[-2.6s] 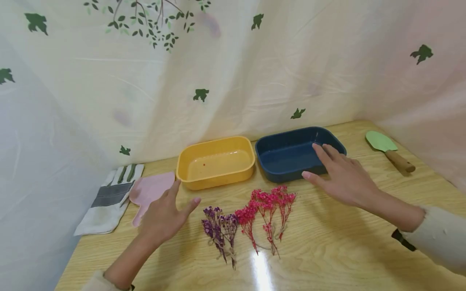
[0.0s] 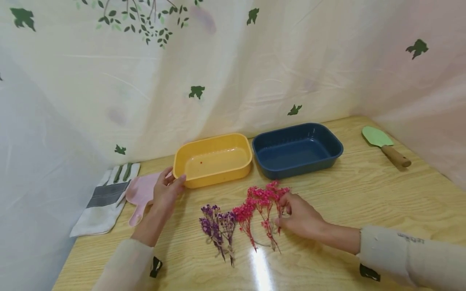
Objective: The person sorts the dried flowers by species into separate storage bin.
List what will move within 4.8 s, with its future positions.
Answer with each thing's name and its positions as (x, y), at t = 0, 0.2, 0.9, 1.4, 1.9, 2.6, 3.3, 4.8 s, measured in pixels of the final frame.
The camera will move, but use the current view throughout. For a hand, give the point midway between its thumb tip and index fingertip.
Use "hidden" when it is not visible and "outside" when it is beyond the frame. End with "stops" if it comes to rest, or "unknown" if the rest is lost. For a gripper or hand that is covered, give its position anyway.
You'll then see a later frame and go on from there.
pink dried flower sprig: (279, 202) (279, 202) (282, 202) (283, 198) (279, 183) (264, 158) (225, 136) (212, 164)
right hand: (277, 214) (280, 214) (286, 211) (287, 209) (284, 193) (269, 170) (230, 143) (219, 150)

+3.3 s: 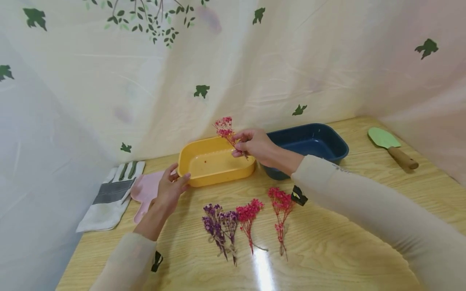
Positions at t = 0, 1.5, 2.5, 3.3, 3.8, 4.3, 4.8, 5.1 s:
pink dried flower sprig: (229, 135) (216, 163) stops
pink dried flower sprig: (281, 213) (281, 213) (281, 213) (281, 213) (281, 213) (285, 207) stops
right hand: (234, 142) (223, 149) (277, 176) (284, 213) (277, 222) (276, 227) (286, 220) (285, 222)

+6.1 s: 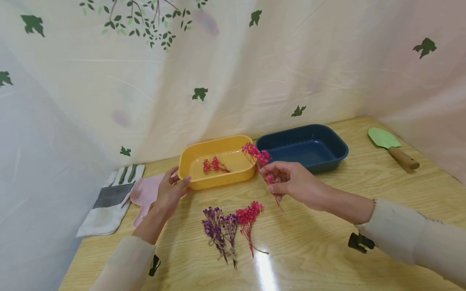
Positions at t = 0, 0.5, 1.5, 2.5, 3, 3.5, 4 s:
pink dried flower sprig: (263, 167) (241, 148) (220, 143) (222, 159) stops
right hand: (264, 180) (243, 161) (222, 153) (230, 157) (245, 178) (251, 201) (247, 220)

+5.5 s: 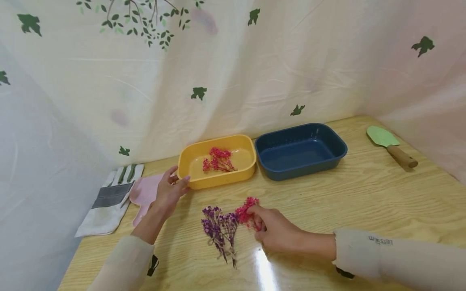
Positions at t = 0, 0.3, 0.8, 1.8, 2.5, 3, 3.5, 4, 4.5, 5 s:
pink dried flower sprig: (250, 215) (251, 209) (248, 193) (220, 150) (215, 153) (214, 159) stops
left hand: (183, 171) (183, 172) (183, 171) (183, 171) (183, 170) (183, 170) (183, 170) (176, 169) (184, 177) (193, 183)
right hand: (252, 224) (255, 215) (253, 200) (223, 154) (217, 157) (226, 151) (242, 150) (258, 151) (271, 153) (281, 150)

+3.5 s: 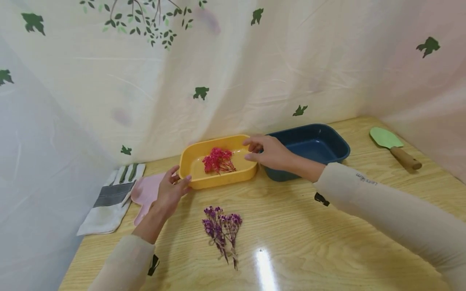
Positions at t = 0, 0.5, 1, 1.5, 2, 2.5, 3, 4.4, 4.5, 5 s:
left hand: (185, 170) (177, 169) (186, 177) (195, 183) (195, 188) (188, 204) (185, 213) (199, 219) (203, 221) (225, 239)
right hand: (244, 151) (260, 152) (273, 154) (284, 150) (307, 139) (340, 129) (343, 135) (340, 144) stops

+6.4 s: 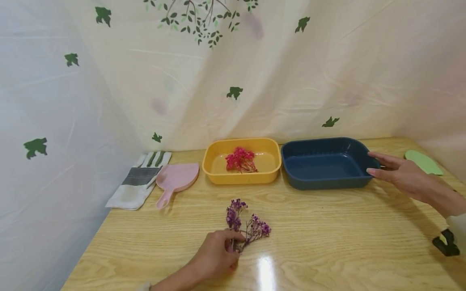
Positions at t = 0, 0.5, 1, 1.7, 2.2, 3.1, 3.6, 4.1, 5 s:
purple dried flower sprig: (255, 231) (254, 228) (252, 217) (257, 202) (273, 182) (292, 152) (306, 150) (309, 150) (317, 165)
left hand: (243, 249) (243, 250) (244, 242) (253, 227) (268, 203) (291, 170) (304, 164) (306, 164) (307, 155)

